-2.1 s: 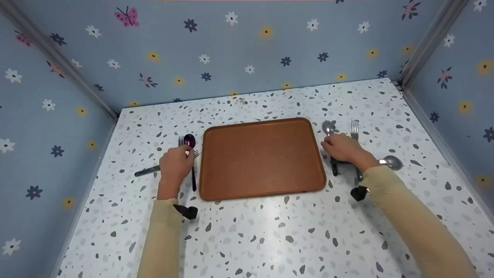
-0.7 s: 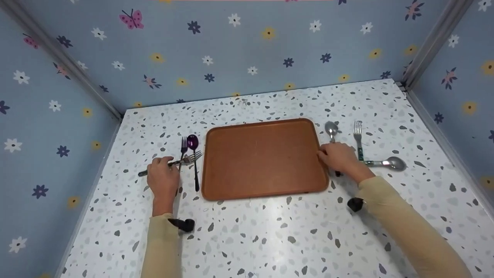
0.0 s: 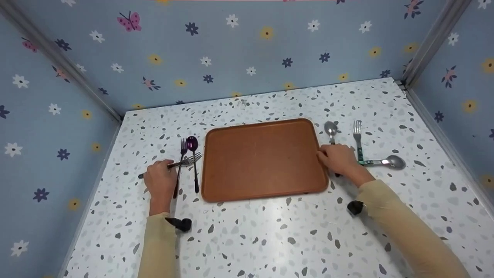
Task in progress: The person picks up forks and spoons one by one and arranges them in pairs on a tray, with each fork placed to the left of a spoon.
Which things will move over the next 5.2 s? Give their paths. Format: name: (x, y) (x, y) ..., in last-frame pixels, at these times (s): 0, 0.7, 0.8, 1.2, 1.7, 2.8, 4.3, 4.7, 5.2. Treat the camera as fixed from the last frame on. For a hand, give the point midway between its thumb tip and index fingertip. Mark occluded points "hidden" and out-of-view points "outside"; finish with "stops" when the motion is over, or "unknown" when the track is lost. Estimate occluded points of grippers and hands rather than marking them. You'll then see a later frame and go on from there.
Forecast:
steel fork with camouflage-patterned handle: (172, 165) (171, 169) (171, 170) (170, 173) (170, 173) (203, 161) (215, 166) stops
left hand: (167, 160) (167, 164) (167, 165) (167, 169) (169, 168) (200, 165) (213, 163) stops

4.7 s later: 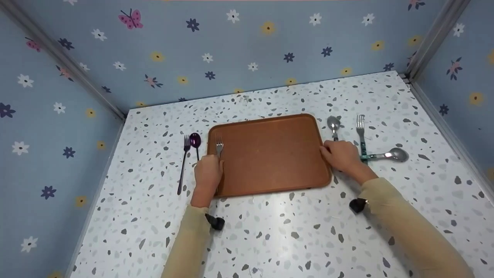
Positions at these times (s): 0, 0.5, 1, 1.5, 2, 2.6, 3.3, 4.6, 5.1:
left hand: (215, 159) (216, 158) (208, 154) (201, 162) stops
right hand: (317, 147) (317, 147) (317, 147) (317, 147) (316, 147) (322, 142) (328, 139) (330, 133) (328, 139)

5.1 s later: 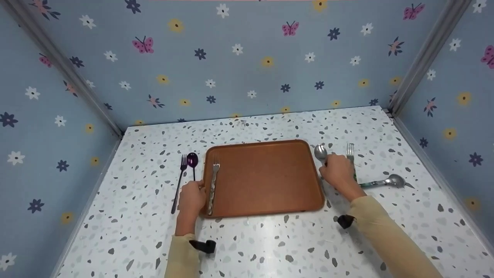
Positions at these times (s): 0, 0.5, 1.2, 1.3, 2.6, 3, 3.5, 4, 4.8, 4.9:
steel spoon with camouflage-patterned handle: (328, 168) (308, 165) (273, 173) (268, 176) (234, 182) (230, 182) stops
right hand: (321, 164) (300, 162) (267, 170) (262, 172) (227, 181) (223, 182) (222, 181) (221, 180) (262, 173) (270, 172)

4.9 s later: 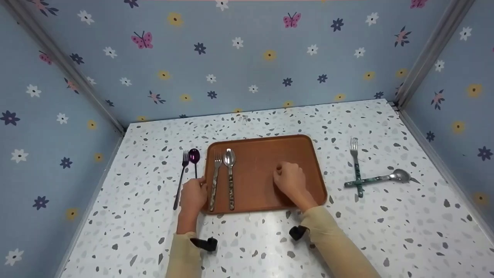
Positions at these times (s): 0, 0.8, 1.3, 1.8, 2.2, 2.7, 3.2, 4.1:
purple fork: (181, 178) (181, 178) (181, 178) (181, 178) (181, 177) (180, 177) (177, 178) (200, 178)
left hand: (201, 177) (201, 176) (201, 176) (200, 176) (182, 170) (175, 174) (174, 174) (199, 177)
right hand: (271, 168) (314, 169) stops

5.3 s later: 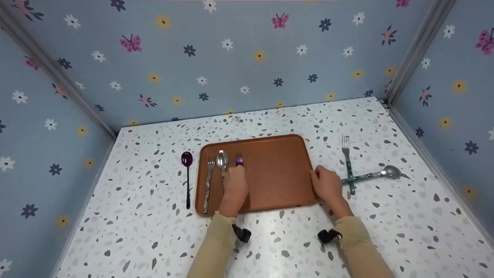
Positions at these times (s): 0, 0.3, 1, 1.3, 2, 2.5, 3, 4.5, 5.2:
left hand: (235, 171) (236, 170) (238, 169) (237, 172) (236, 172) (233, 169) (189, 161) (183, 175) (180, 175)

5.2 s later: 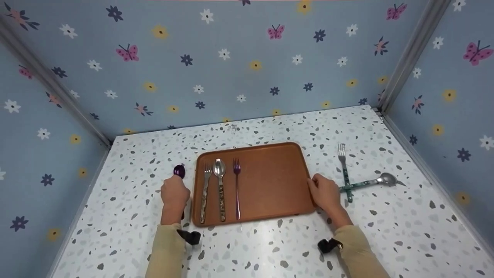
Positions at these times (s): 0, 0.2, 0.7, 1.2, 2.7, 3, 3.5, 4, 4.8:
purple spoon: (181, 190) (182, 190) (182, 192) (183, 189) (248, 180) (250, 183) stops
left hand: (176, 184) (177, 183) (177, 184) (180, 182) (245, 173) (247, 174) (247, 175) stops

